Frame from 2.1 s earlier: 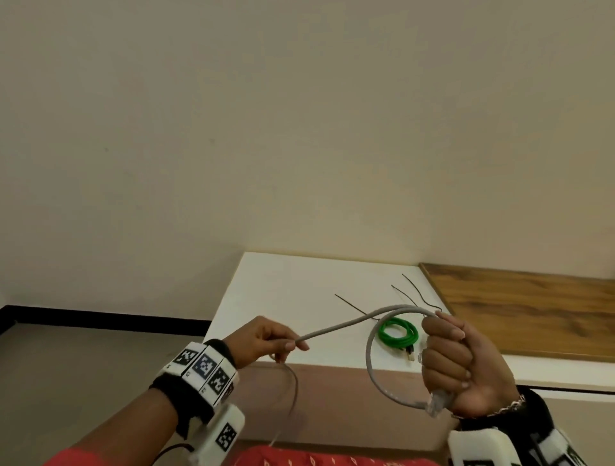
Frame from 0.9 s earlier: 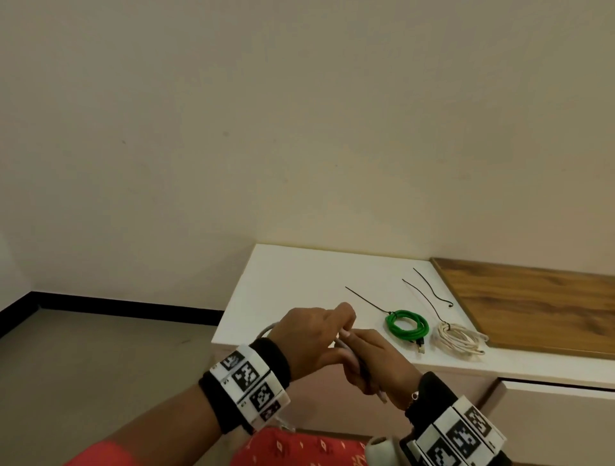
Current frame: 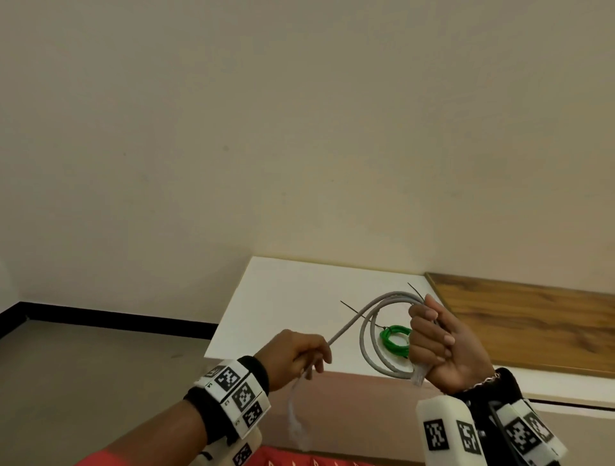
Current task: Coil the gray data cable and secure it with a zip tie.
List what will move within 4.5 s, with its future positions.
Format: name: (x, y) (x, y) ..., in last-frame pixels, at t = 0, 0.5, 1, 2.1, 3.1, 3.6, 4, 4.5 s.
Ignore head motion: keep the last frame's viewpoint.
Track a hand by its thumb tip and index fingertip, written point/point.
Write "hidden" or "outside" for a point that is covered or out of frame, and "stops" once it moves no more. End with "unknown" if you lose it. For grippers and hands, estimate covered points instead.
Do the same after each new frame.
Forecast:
gray data cable: (389, 333) (382, 336) (376, 336) (356, 370) (345, 370) (345, 370) (342, 369) (338, 374)
left hand: (310, 351)/(329, 361) (350, 382)/(358, 374) (333, 370)/(341, 360) (374, 373)/(358, 294) (330, 329)/(341, 336) (328, 348)/(336, 342) (334, 332)/(339, 338) (324, 325)/(344, 343)
right hand: (408, 293)/(403, 311) (406, 294)/(390, 304) (401, 295)/(382, 300) (338, 336)/(356, 350) (352, 330)/(338, 342) (355, 330)/(342, 340) (345, 328)/(338, 340) (337, 329)/(345, 348)

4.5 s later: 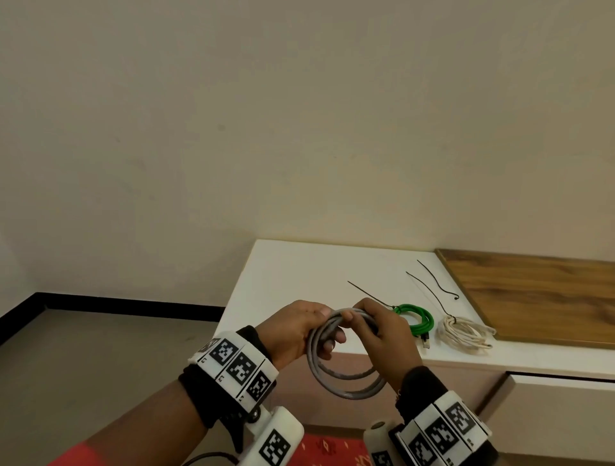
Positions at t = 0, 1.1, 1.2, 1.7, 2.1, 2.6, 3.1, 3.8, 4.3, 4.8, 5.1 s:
gray data cable: (346, 354) (308, 342) (301, 344) (299, 349) (310, 332) (326, 329) (337, 323) (345, 335) (341, 328) (343, 335) (339, 333)
black zip tie: (437, 282) (437, 282) (437, 282) (440, 256) (439, 273) hidden hidden (401, 404) (384, 392) (407, 370) (409, 379)
left hand: (330, 305)/(351, 322) (288, 314)/(305, 327) (280, 317)/(298, 330) (279, 324)/(296, 337) (290, 304)/(307, 316) (304, 296)/(321, 311) (310, 291)/(329, 304) (316, 295)/(336, 311) (308, 291)/(330, 304) (325, 296)/(343, 311) (323, 300)/(326, 317)
right hand: (343, 308)/(353, 327) (473, 302)/(468, 288) (462, 304)/(458, 292) (459, 297)/(452, 292) (438, 284)/(429, 275) (344, 322)/(353, 328) (364, 310)/(369, 310) (382, 303)/(366, 314) (372, 303)/(356, 302) (372, 310)/(357, 308) (388, 301)/(371, 308)

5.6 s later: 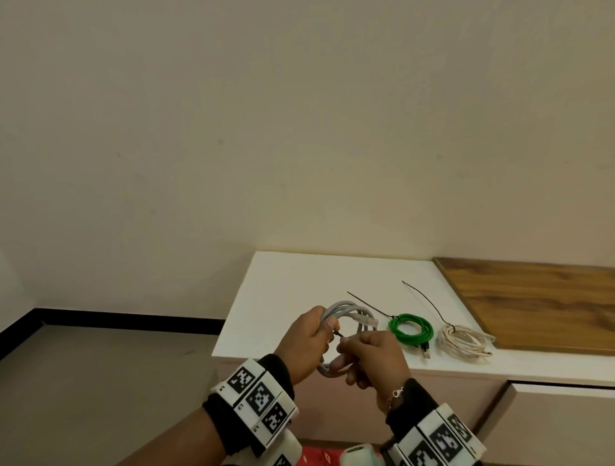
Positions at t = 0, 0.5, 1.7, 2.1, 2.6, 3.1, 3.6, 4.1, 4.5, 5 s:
gray data cable: (348, 334) (351, 335) (326, 335) (343, 334) (344, 334) (355, 347) (364, 350) (362, 350) (369, 358) (365, 364)
black zip tie: (340, 335) (364, 388) (347, 345) (352, 348) (353, 347) (363, 347) (380, 348) (381, 333) (376, 315) (366, 302)
left hand: (331, 316)/(336, 331) (340, 318)/(340, 328) (322, 309)/(324, 321) (340, 309)/(338, 320) (344, 309)/(342, 318) (348, 326)/(358, 320) (358, 333)/(360, 329) (361, 330)/(362, 324) (370, 331)/(361, 333) (363, 332)/(360, 335)
right hand: (343, 339)/(336, 352) (343, 332)/(336, 333) (345, 334)/(347, 339) (346, 319)/(347, 329) (348, 317)/(349, 330) (356, 313)/(362, 307) (363, 306)/(368, 316) (360, 298)/(361, 308) (371, 281)/(375, 291) (375, 291)/(364, 300)

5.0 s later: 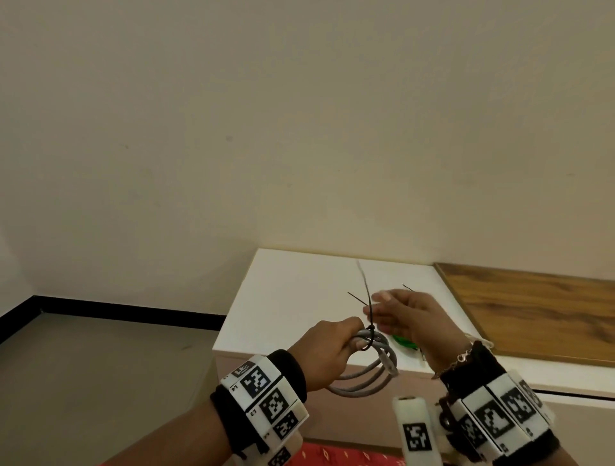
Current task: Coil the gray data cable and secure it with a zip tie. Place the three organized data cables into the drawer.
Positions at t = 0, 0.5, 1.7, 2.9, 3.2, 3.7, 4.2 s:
gray data cable: (365, 364) (363, 377) (333, 359) (346, 337) (342, 324) (340, 318) (340, 318)
black zip tie: (369, 303) (376, 295) (342, 278) (296, 289) (300, 287) (299, 296) (299, 296)
left hand: (365, 332)/(361, 335) (368, 344)/(374, 323) (344, 315)/(345, 332) (322, 331)/(318, 320) (322, 322)/(319, 313) (315, 322)/(308, 313) (256, 355)/(243, 334)
right hand: (378, 292)/(367, 300) (368, 313)/(366, 322) (344, 316)/(342, 324) (370, 345)/(362, 336) (367, 338)/(358, 327) (370, 340)/(368, 332) (364, 378)/(359, 372)

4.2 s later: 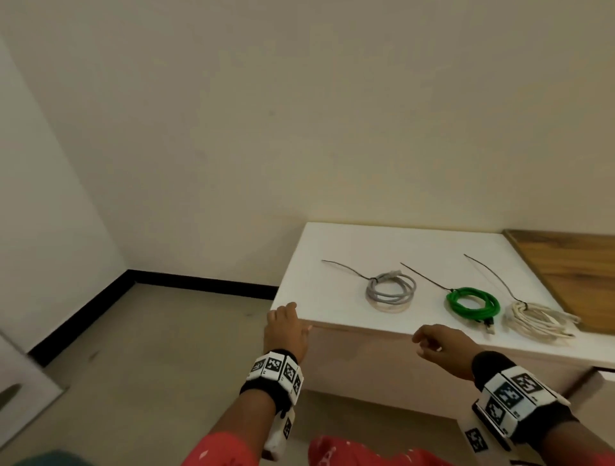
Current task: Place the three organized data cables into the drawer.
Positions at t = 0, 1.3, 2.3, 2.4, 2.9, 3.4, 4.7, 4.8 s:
gray data cable: (391, 287) (391, 287) (391, 287) (391, 287) (391, 287) (394, 289) (347, 366) (349, 370)
black zip tie: (348, 267) (348, 267) (348, 267) (348, 267) (348, 267) (342, 263) (335, 343) (335, 347)
coiled green cable: (473, 304) (473, 304) (473, 304) (473, 304) (473, 304) (466, 307) (399, 399) (396, 408)
white drawer: (404, 373) (420, 389) (416, 415) (419, 390) stops
left hand: (307, 320)/(294, 300) (295, 320)/(284, 317) (313, 420)/(311, 410) (329, 396)/(322, 390) (373, 283)/(367, 280) (377, 291)/(364, 284) (332, 363)/(329, 362) (334, 368)/(331, 365)
right hand: (416, 347)/(411, 341) (458, 362)/(451, 359) (496, 460)/(498, 459) (482, 444)/(492, 443) (483, 286)/(481, 285) (477, 292)/(469, 289) (399, 380)/(397, 376) (400, 391)/(399, 386)

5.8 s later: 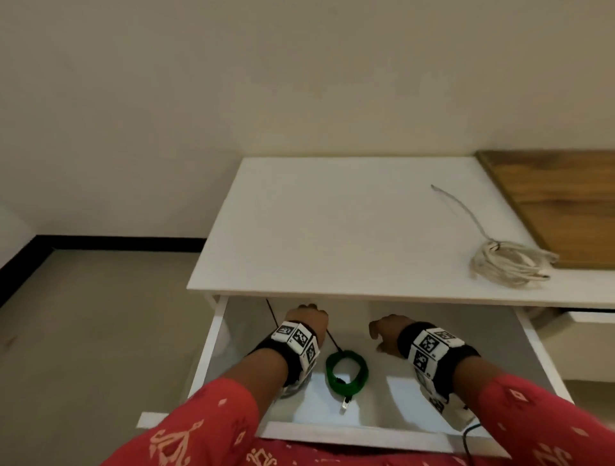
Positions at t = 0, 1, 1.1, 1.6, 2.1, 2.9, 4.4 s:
coiled white cable: (513, 262) (497, 260) (495, 259) (461, 280) (406, 353) (404, 381) (432, 420)
white drawer: (370, 375) (370, 375) (370, 375) (370, 375) (370, 375) (370, 375) (383, 391)
left hand: (320, 332)/(316, 319) (373, 296)/(373, 275) (371, 296)/(374, 275) (384, 301)/(376, 300) (355, 326)/(346, 312) (341, 330)/(333, 319) (272, 423)/(250, 337)
right hand: (375, 344)/(374, 330) (476, 272)/(493, 232) (478, 277)/(489, 237) (451, 307)/(442, 256) (411, 373)/(390, 323) (406, 393)/(391, 350) (435, 388)/(443, 360)

